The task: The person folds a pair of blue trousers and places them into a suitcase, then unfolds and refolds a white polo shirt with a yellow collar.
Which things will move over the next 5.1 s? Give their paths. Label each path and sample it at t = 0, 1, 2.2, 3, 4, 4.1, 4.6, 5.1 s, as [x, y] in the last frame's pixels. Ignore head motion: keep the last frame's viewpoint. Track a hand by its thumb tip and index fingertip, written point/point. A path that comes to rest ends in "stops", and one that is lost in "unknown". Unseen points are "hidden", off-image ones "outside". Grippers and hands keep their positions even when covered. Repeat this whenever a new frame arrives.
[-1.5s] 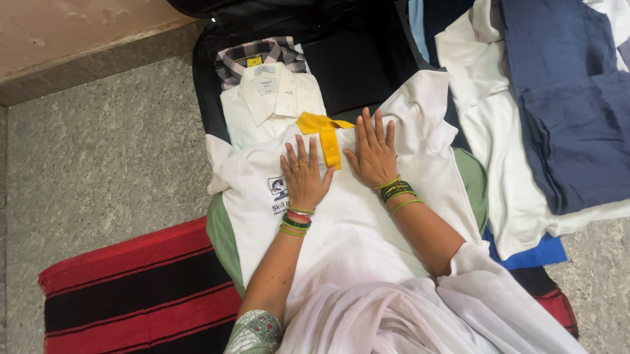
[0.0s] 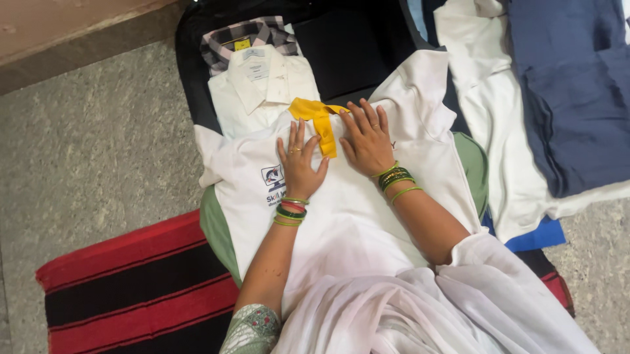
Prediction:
left hand: [326, 158]/[320, 138] [333, 166]/[335, 149] [334, 168]/[333, 141] [333, 168]/[332, 142] [330, 169]/[331, 151] [331, 169]/[330, 153] [329, 169]/[330, 140] [329, 169]/[326, 138]
right hand: [343, 140]/[343, 111] [334, 145]/[331, 137] [338, 136]/[340, 132] stops

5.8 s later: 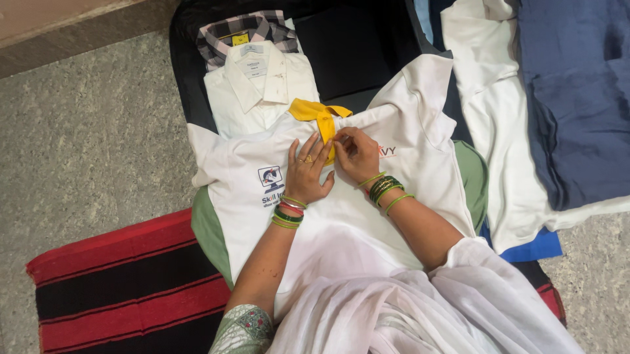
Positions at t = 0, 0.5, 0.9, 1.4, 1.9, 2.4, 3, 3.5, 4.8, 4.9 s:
white polo shirt with yellow collar: [339, 199] [338, 200] [340, 203] [344, 221] [341, 219] [341, 218] [339, 214] [330, 212] stops
left hand: [331, 172]/[330, 140] [332, 173]/[331, 141] [329, 173]/[330, 144] [339, 202]/[336, 172] [336, 200]/[342, 185] [335, 190]/[329, 167] [328, 187]/[328, 179] [308, 142]/[313, 123] stops
right hand: [336, 143]/[339, 135] [334, 151]/[334, 135] [346, 150]/[344, 132] [353, 188]/[347, 161] [348, 183]/[338, 166] [349, 173]/[347, 151] [322, 142]/[321, 135] [325, 140]/[320, 129] [321, 141]/[315, 130] [323, 140]/[314, 129]

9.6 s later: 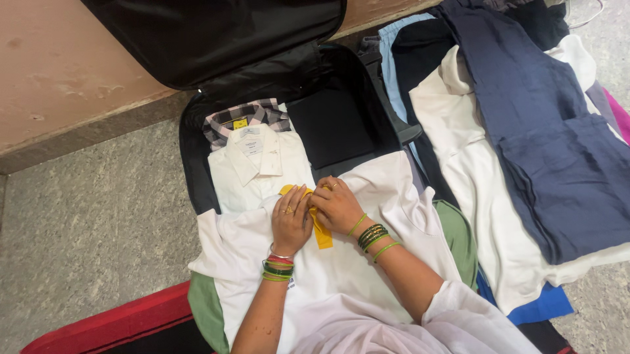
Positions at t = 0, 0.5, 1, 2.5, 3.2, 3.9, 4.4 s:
left hand: [308, 209]/[308, 193] [309, 209]/[309, 193] [309, 211]/[308, 194] [309, 217]/[309, 201] stops

